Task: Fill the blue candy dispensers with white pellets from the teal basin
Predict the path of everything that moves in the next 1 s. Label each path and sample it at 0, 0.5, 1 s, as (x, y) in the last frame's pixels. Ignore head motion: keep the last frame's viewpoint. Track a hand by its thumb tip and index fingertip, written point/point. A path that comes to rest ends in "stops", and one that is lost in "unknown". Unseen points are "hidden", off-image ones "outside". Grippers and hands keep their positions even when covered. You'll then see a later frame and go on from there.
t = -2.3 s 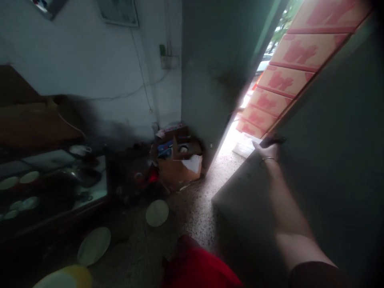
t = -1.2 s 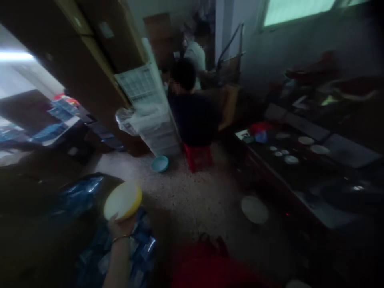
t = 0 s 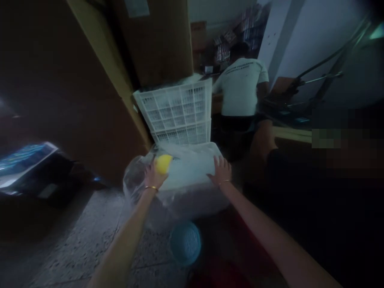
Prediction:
yellow bowl: (163, 164) (180, 160) (186, 164)
clear plastic pellet bag: (174, 178) (182, 179) (182, 175)
left hand: (167, 174)/(157, 161) (181, 165)/(177, 157) (188, 168)/(186, 166)
right hand: (210, 173)/(216, 157) (211, 142)/(212, 144) (208, 136)/(208, 138)

